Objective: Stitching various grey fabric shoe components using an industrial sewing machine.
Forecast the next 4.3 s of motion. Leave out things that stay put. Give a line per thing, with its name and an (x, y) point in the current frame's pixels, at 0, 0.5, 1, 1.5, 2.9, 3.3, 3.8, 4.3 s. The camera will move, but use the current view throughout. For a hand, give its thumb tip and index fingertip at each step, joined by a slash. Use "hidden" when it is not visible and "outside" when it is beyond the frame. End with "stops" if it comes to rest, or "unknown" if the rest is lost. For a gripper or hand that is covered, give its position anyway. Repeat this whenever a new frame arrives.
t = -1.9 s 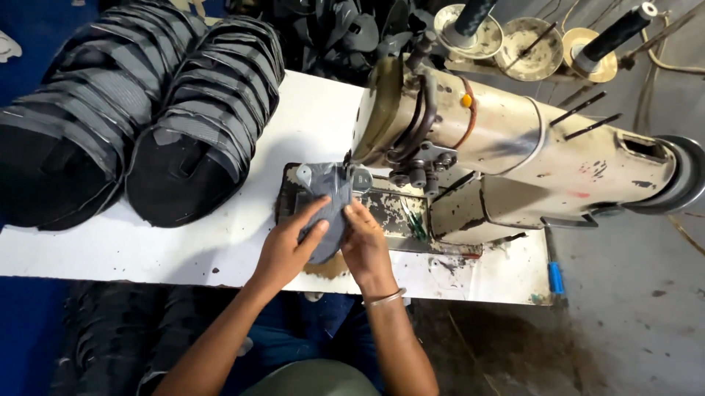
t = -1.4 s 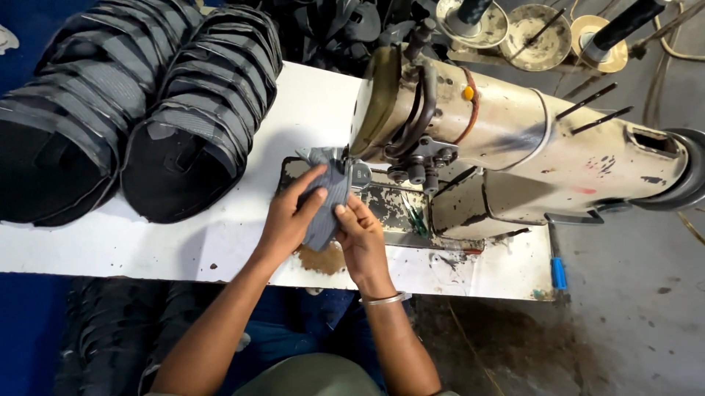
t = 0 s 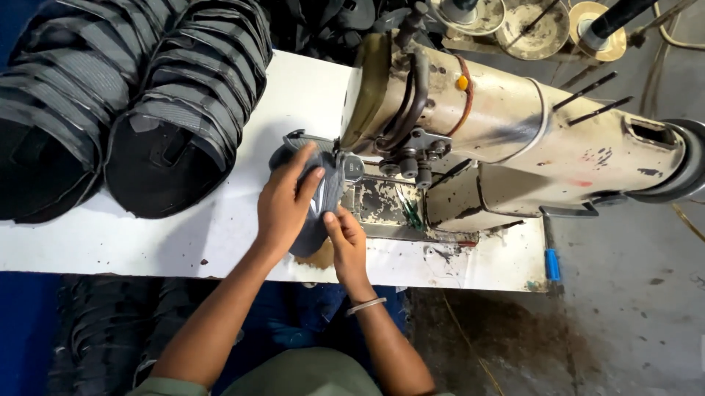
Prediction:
grey fabric shoe upper: (311, 196) (308, 192) (311, 161) stops
grey fabric shoe upper: (165, 163) (165, 163) (165, 163) (165, 163) (263, 276) (280, 268) (302, 191) (316, 176)
left hand: (321, 178)/(315, 151) (323, 187)/(312, 160) (322, 136)/(323, 120) (261, 130)/(259, 115) (276, 308)/(268, 292) (300, 315)/(281, 275) (340, 236)/(327, 198) (323, 203)/(324, 172)
right hand: (329, 218)/(322, 211) (334, 205)/(328, 190) (337, 242)/(334, 235) (331, 253)/(332, 253) (294, 312)/(293, 289) (314, 284)/(310, 276) (348, 209)/(352, 203) (474, 218)/(484, 218)

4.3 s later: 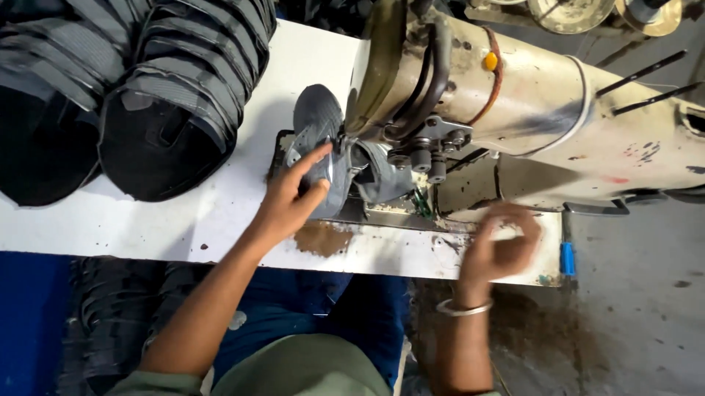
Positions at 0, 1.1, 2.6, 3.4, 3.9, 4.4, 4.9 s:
grey fabric shoe upper: (380, 174) (348, 94) hidden hidden hidden hidden hidden
grey fabric shoe upper: (319, 156) (315, 140) (320, 187) (318, 162) (312, 186) (313, 179) (308, 144)
left hand: (327, 186)/(329, 151) (333, 187)/(338, 149) (319, 184)/(321, 152) (316, 192)/(316, 162) (326, 165)/(322, 135) (330, 180)/(315, 147) (326, 128)/(324, 104)
right hand: (491, 207)/(502, 208) (418, 133)/(406, 113) (338, 204)/(329, 194) (334, 192)/(326, 185) (334, 208)/(326, 207) (342, 190)/(332, 179) (343, 223)/(334, 218)

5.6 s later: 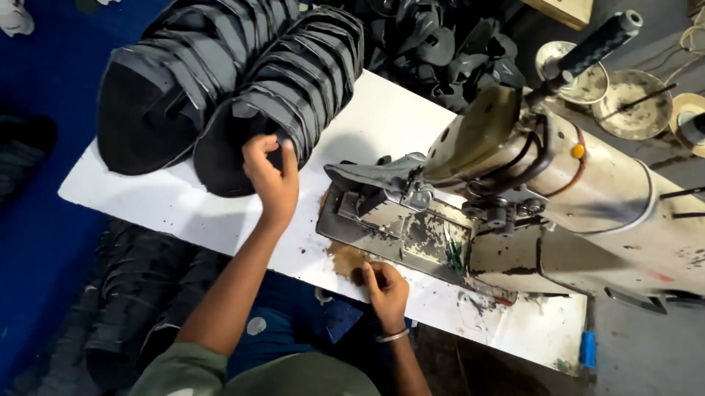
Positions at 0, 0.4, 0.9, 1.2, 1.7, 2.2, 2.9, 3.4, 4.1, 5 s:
grey fabric shoe upper: (237, 145) (241, 149) (231, 187) (211, 184) (231, 209) (238, 213) (327, 267) (331, 252) (381, 203) (383, 193)
left hand: (295, 145)/(277, 136) (309, 154)/(295, 140) (297, 171)/(282, 151) (281, 158)/(261, 150) (293, 187)/(272, 181) (304, 214)/(290, 201) (321, 304)/(299, 280) (367, 310)/(372, 282) (391, 224)/(394, 197) (393, 212)/(396, 182)
right hand: (366, 265)/(368, 268) (365, 264)/(368, 268) (365, 264)/(367, 268) (364, 265)/(366, 268) (364, 266)/(366, 269) (365, 267)/(368, 270) (342, 293)/(338, 286) (374, 281)/(370, 269) (434, 245)/(445, 239) (482, 250)/(503, 246)

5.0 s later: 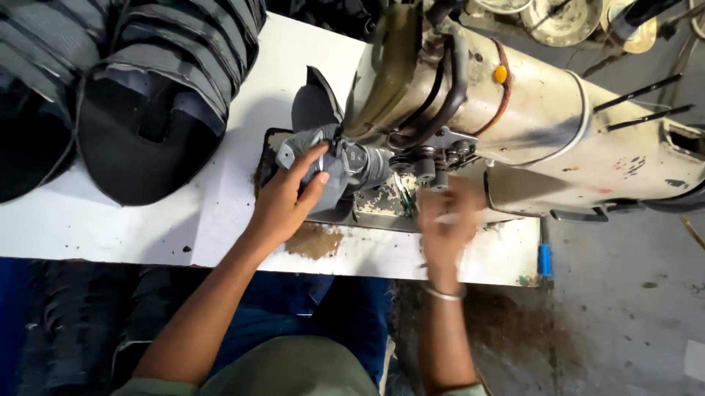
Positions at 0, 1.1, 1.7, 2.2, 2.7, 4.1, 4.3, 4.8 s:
grey fabric shoe upper: (314, 160) (318, 165) (314, 178) (315, 163) (309, 157) (291, 164) (299, 165) (305, 170)
left hand: (325, 179)/(323, 145) (308, 221)/(306, 190) (303, 196)/(295, 152) (313, 161)/(306, 121) (312, 185)/(311, 150) (301, 180)/(298, 147) (308, 184)/(307, 154) (318, 199)/(317, 167)
right hand: (430, 198)/(450, 190) (353, 188)/(334, 179) (329, 199)/(323, 180) (319, 216)/(319, 202) (339, 194)/(327, 197) (327, 196)/(317, 186) (337, 205)/(325, 197) (332, 218)/(326, 200)

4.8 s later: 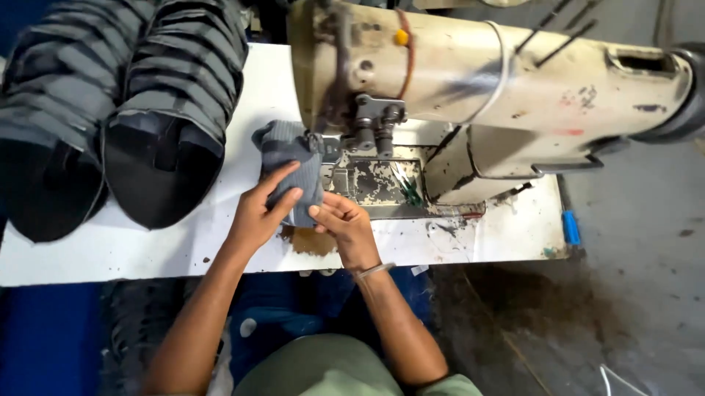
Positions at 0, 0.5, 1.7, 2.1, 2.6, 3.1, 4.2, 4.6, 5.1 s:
grey fabric shoe upper: (291, 174) (290, 170) (286, 157) (316, 149) (291, 142) stops
grey fabric shoe upper: (163, 167) (163, 167) (163, 167) (163, 167) (172, 166) (228, 267) (271, 233) (277, 172) (289, 167)
left hand: (298, 195)/(294, 166) (300, 175)/(296, 151) (284, 139)/(276, 116) (320, 119)/(329, 112) (238, 151)/(195, 122) (283, 265)/(269, 243) (292, 296)/(283, 267) (318, 226)/(305, 195) (297, 197)/(295, 167)
right hand: (314, 211)/(309, 196) (313, 202)/(315, 181) (320, 209)/(316, 198) (332, 239)/(334, 238) (333, 239)/(336, 240) (336, 242)/(339, 244) (304, 266)/(302, 263) (325, 192)/(333, 186) (458, 183)/(474, 182)

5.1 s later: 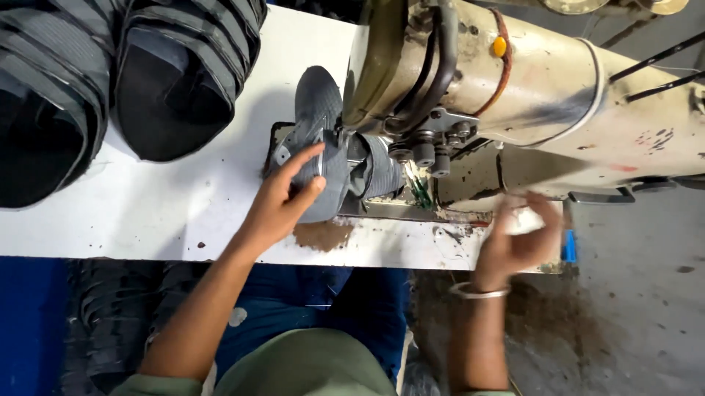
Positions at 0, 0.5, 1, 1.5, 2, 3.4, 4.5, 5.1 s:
grey fabric shoe upper: (314, 148) (311, 144) (301, 138) (315, 138) (314, 174) (307, 151) (307, 167) (301, 149)
left hand: (322, 185)/(321, 150) (325, 188)/(323, 150) (325, 188)/(323, 148) (319, 216)/(318, 185) (308, 191)/(310, 157) (308, 191)/(307, 156) (320, 171)/(306, 142) (323, 131)/(307, 104)
right hand: (499, 193)/(518, 196) (545, 188)/(566, 191) (392, 134)/(386, 123) (378, 175)/(358, 184) (340, 189)/(335, 163) (331, 172)/(320, 170) (335, 175)/(326, 164) (339, 213)/(332, 206)

